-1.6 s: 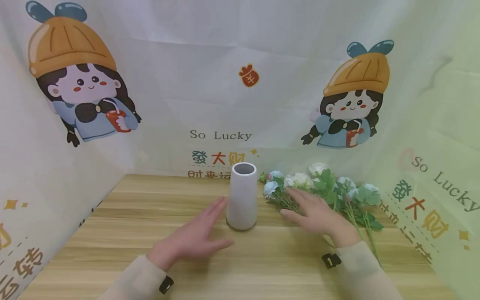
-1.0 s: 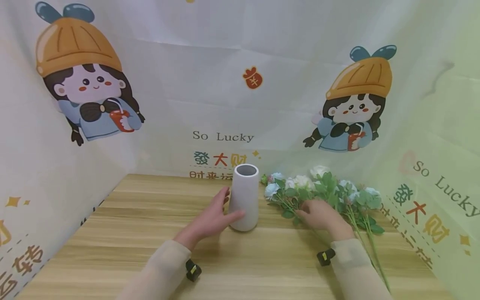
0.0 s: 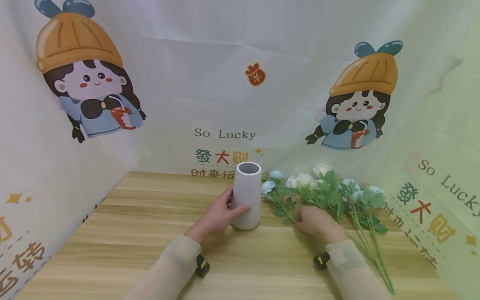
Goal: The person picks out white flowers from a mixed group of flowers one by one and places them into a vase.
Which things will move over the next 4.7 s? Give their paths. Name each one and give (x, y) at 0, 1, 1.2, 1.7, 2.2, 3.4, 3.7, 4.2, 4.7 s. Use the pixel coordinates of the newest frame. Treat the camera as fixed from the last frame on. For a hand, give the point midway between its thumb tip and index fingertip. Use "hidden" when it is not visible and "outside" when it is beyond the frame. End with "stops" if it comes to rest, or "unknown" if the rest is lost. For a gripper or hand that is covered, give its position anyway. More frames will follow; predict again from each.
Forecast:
pale blue flower sprig: (281, 204) (269, 209) stops
white rose with leafy stem: (305, 182) (306, 183) (305, 184) (308, 183) (300, 160) (302, 116) (302, 105) (363, 127) (345, 128)
right hand: (289, 219) (313, 211) (314, 213) (316, 209) (312, 199) (297, 163) (290, 155) (289, 146) (271, 148)

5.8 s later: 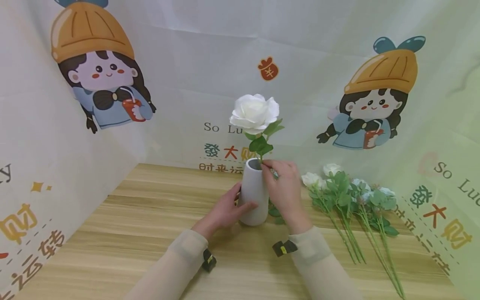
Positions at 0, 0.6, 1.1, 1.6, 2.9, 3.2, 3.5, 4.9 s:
white rose with leafy stem: (256, 122) (248, 135) stops
white rose with leafy stem: (313, 182) (313, 182) (313, 182) hidden (313, 183) (309, 179) (308, 168) (304, 126)
right hand: (255, 163) (259, 161) (269, 163) (288, 174) (316, 206) (316, 204) (314, 201) (300, 171)

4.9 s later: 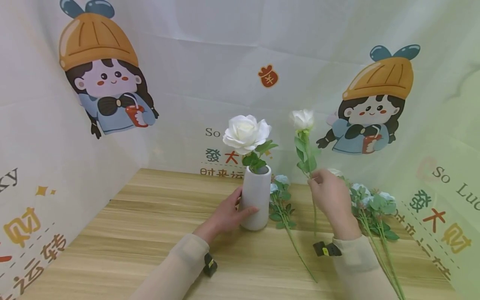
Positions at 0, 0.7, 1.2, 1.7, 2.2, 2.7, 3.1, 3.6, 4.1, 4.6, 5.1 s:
white rose with leafy stem: (303, 132) (304, 105) (322, 86) (383, 97) (342, 114) (309, 122) (282, 121) (284, 133) (275, 139) (269, 143) (259, 142)
right hand: (300, 176) (294, 161) (293, 150) (298, 145) (279, 152) (268, 159) (262, 166) (263, 163) (257, 171) (254, 171) (250, 173)

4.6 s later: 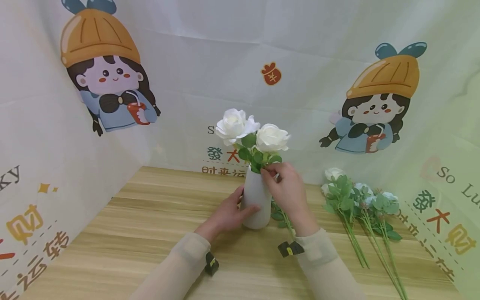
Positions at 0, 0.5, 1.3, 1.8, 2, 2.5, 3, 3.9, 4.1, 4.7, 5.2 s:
white rose with leafy stem: (335, 176) (335, 176) (335, 176) (335, 176) (335, 176) (336, 177) (341, 172) (321, 137) (319, 130) (308, 113) (304, 102)
right hand: (256, 170) (252, 172) (270, 172) (310, 194) (323, 203) (331, 209) (332, 205) (318, 182) (316, 176) (306, 163) (297, 157)

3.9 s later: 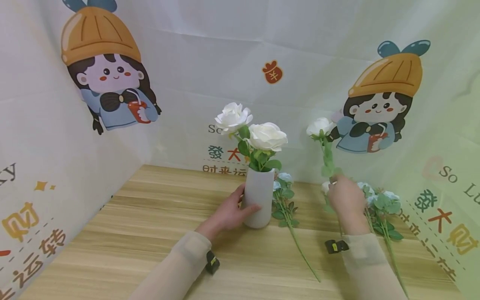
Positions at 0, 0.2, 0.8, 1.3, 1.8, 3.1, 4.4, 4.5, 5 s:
white rose with leafy stem: (322, 136) (320, 129) (309, 112) (305, 101) (341, 89) (310, 108) (274, 118) (265, 116) (262, 115)
right hand: (319, 181) (317, 175) (307, 162) (298, 155) (296, 145) (272, 156) (259, 164) (257, 167) (253, 173)

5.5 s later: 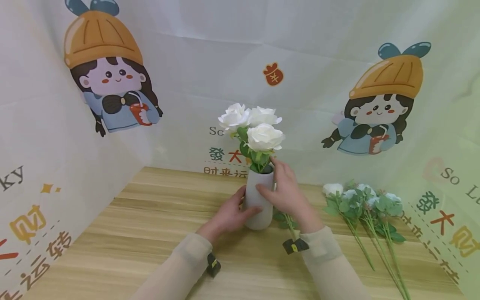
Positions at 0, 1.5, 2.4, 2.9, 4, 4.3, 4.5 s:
white rose with leafy stem: (335, 192) hidden (323, 173) (322, 155) (327, 140) (326, 134) (324, 129)

